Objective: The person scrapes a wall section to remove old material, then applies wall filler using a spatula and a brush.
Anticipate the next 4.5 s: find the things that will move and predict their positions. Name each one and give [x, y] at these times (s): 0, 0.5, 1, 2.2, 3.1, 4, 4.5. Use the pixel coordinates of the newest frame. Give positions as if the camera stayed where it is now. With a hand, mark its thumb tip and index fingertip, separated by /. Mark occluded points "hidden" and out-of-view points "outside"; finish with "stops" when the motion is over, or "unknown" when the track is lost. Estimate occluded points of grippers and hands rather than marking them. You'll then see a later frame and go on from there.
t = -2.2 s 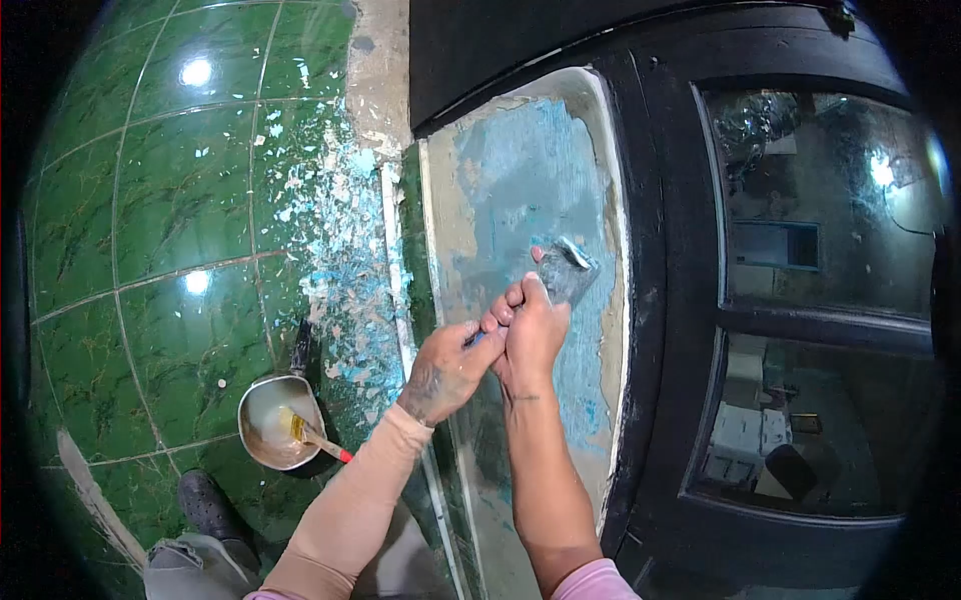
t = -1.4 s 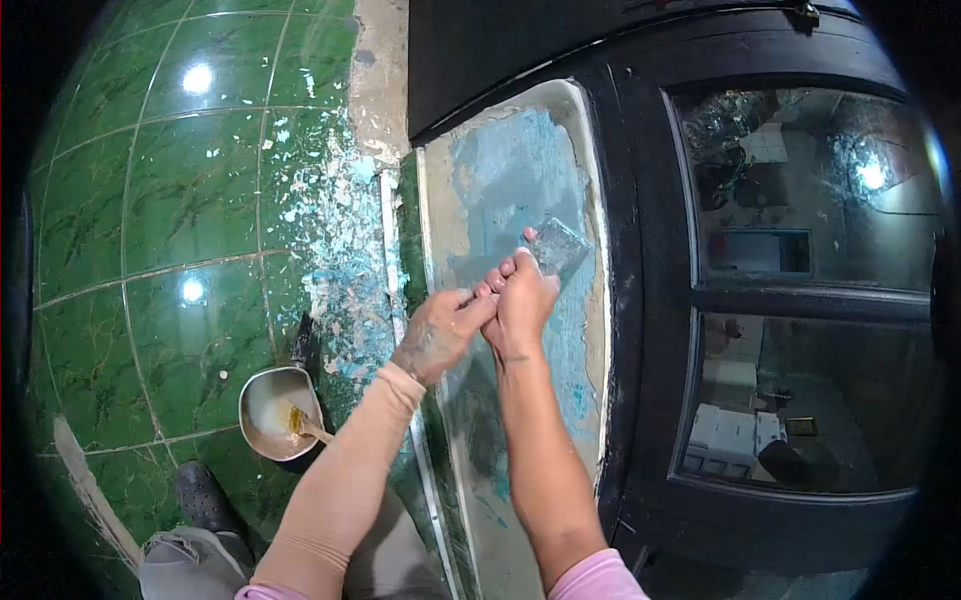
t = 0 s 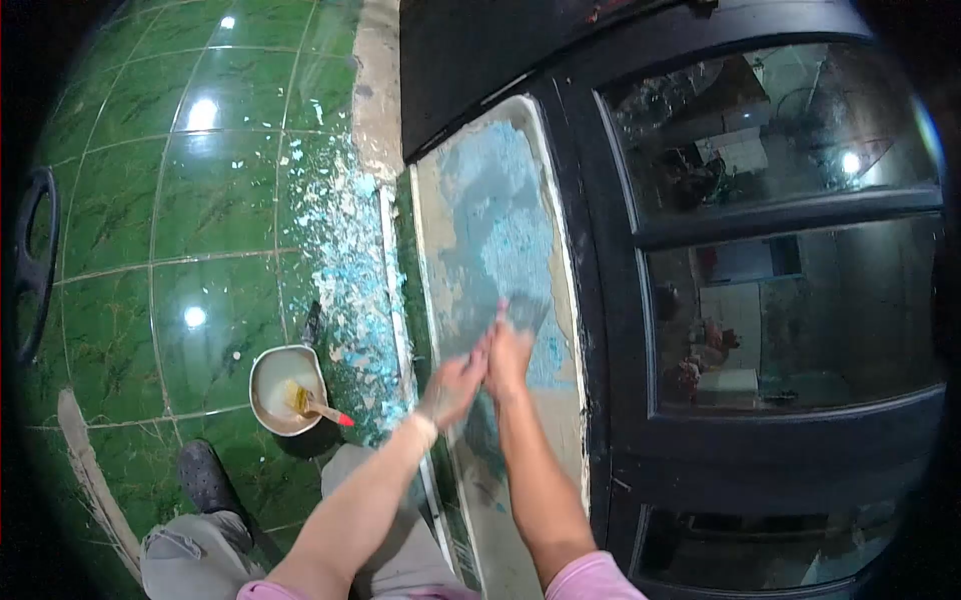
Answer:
metal putty scraper with blue handle: [522, 315] [528, 319] [535, 295] [516, 316] [513, 344] [535, 358] [524, 395]
left hand: [483, 355]/[485, 371] [484, 358]/[483, 362] [491, 337]/[494, 349] [468, 352]/[470, 358] [472, 370]/[475, 372] [485, 391]/[488, 387] [482, 420]/[482, 415]
right hand: [501, 309]/[499, 308] [500, 311]/[500, 302] [508, 295]/[505, 292] [489, 308]/[493, 298] [494, 327]/[494, 320] [510, 349]/[511, 341] [504, 389]/[503, 385]

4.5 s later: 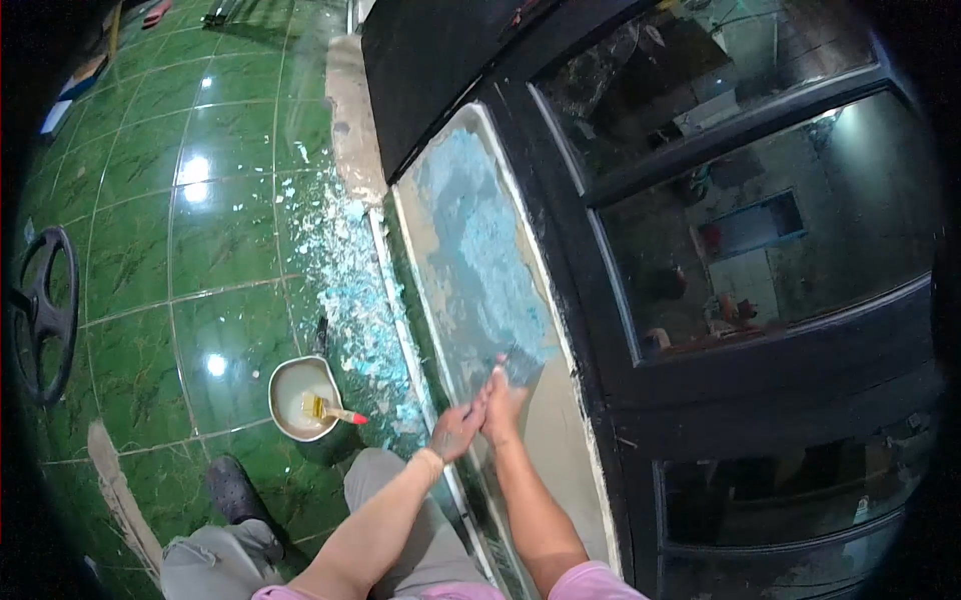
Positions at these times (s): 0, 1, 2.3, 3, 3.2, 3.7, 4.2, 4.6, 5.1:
metal putty scraper with blue handle: [518, 369] [534, 334] [526, 394] [523, 407] [530, 389] [529, 392] [530, 391] [534, 390] [538, 381]
left hand: [481, 397]/[483, 395] [493, 378]/[493, 385] [482, 458]/[486, 436] [487, 444]/[486, 449] [490, 437]/[493, 431] [485, 429]/[486, 425] [493, 430]/[489, 433] [493, 443]/[492, 435] [499, 422]/[501, 412]
right hand: [497, 365]/[496, 362] [508, 338]/[507, 332] [518, 395]/[508, 391] [515, 404]/[503, 401] [519, 400]/[507, 402] [518, 395]/[508, 390] [517, 387]/[508, 389] [519, 395]/[507, 395] [526, 377]/[515, 386]

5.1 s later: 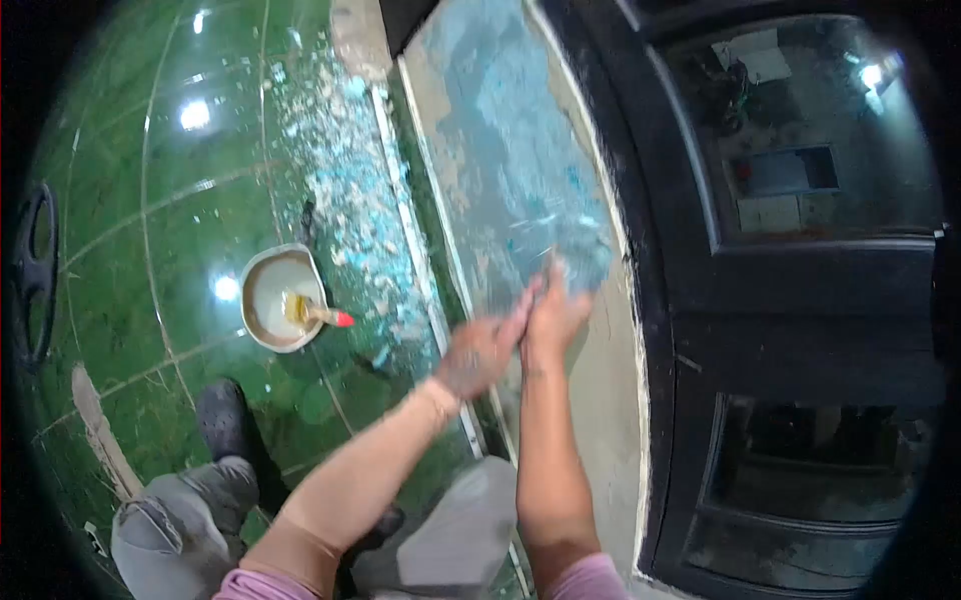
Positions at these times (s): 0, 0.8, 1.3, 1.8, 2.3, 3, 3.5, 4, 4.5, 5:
metal putty scraper with blue handle: [577, 267] [564, 261] [566, 308] [563, 332] [571, 320] [588, 295] [594, 334] [571, 300] [557, 324] [543, 318]
left hand: [522, 320]/[524, 309] [511, 311]/[521, 303] [499, 370]/[515, 348] [522, 403]/[520, 395] [511, 397]/[523, 378] [547, 376]/[546, 375] [548, 377]/[549, 387] [531, 364]/[538, 378] [520, 387]/[524, 396] [502, 375]/[506, 362]
right hand: [561, 261]/[545, 273] [548, 255]/[538, 255] [553, 299]/[536, 318] [550, 340]/[540, 357] [551, 322]/[537, 336] [582, 303]/[573, 322] [580, 328]/[562, 344] [551, 296]/[547, 310] [541, 335]/[535, 350] [528, 322]/[521, 340]

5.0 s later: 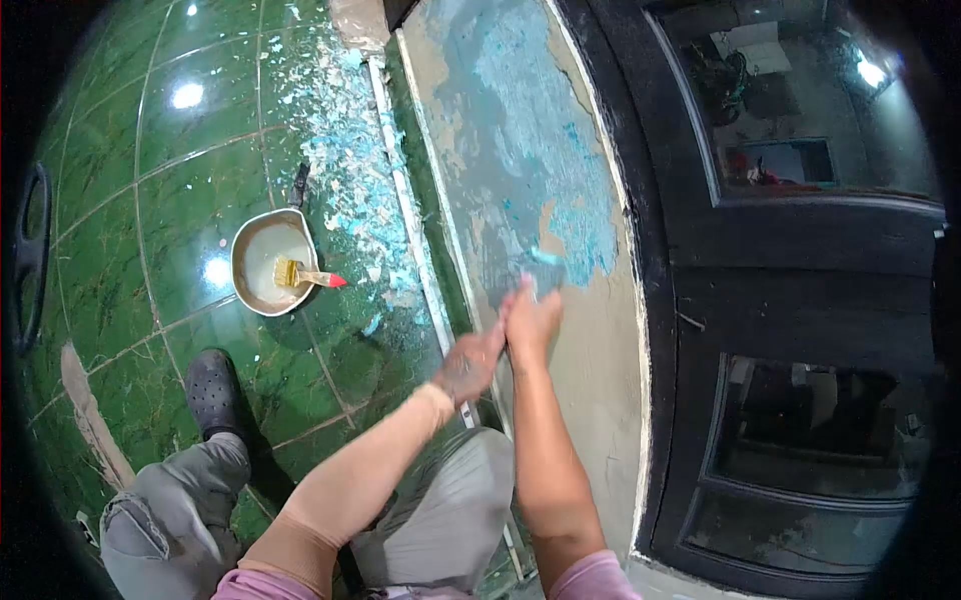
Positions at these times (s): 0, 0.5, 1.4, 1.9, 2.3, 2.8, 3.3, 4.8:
metal putty scraper with blue handle: [541, 279] [544, 281] [538, 237] [562, 234] [565, 220] [555, 214] [543, 285] [550, 353]
left hand: [499, 336]/[502, 325] [500, 338]/[510, 304] [492, 287]/[493, 295] [511, 298]/[520, 256] [518, 260]/[521, 256] [501, 263]/[507, 258] [503, 327]/[505, 328] [539, 406]/[544, 354]
right hand: [525, 282]/[518, 301] [533, 254]/[525, 278] [521, 237]/[510, 250] [545, 230]/[533, 237] [545, 205]/[537, 210] [538, 205]/[529, 219] [531, 276]/[517, 292] [622, 338]/[618, 306]

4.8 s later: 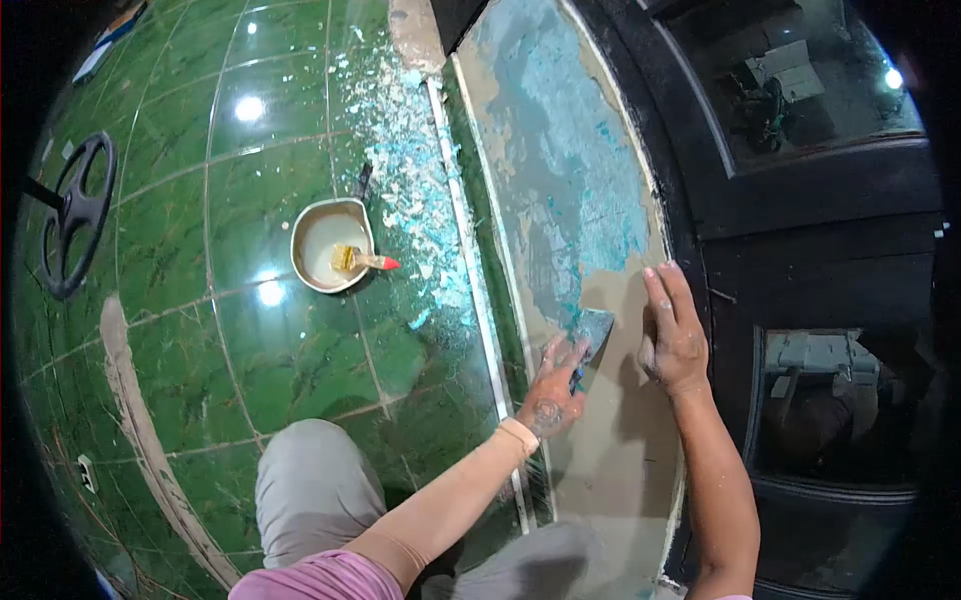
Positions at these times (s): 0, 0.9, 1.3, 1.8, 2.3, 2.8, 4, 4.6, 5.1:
metal putty scraper with blue handle: [589, 337] [600, 417] [602, 416] [606, 392] [602, 417] [592, 401] [582, 405] [573, 391] [548, 362]
left hand: [576, 392]/[583, 338] [590, 458]/[598, 417] [589, 454]/[597, 414] [596, 437]/[601, 394] [584, 452]/[597, 411] [576, 435]/[590, 395] [574, 437]/[582, 405] [559, 415]/[571, 381] [540, 387]/[543, 354]
right hand: [656, 311]/[649, 271] [661, 319]/[669, 285] [664, 485]/[662, 463] [648, 488]/[647, 468] [646, 487]/[647, 466] [646, 487]/[645, 468] [651, 493]/[656, 475] [650, 491]/[653, 470] [645, 490]/[649, 468]

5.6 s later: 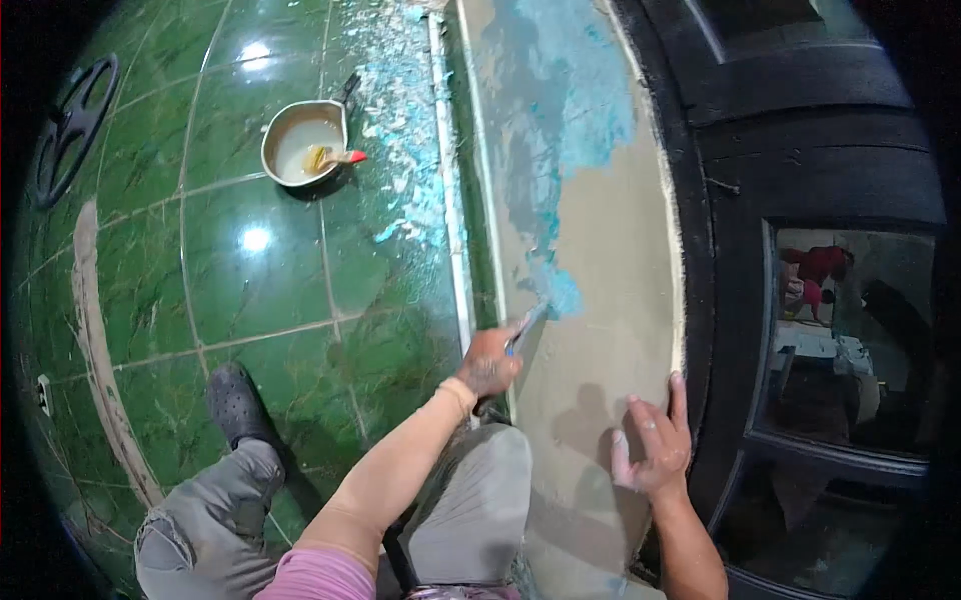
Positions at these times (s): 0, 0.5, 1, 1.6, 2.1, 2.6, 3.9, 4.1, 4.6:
metal putty scraper with blue handle: [529, 324] [531, 331] [522, 307] [523, 287] [506, 269] [515, 261] [559, 318] [560, 299] [557, 285]
left hand: [519, 362]/[528, 324] [516, 361]/[527, 322] [509, 340]/[514, 298] [503, 324]/[518, 282] [498, 297]/[507, 262] [500, 295]/[507, 258] [538, 353]/[551, 299] [534, 340]/[547, 286] [536, 321]/[544, 271]

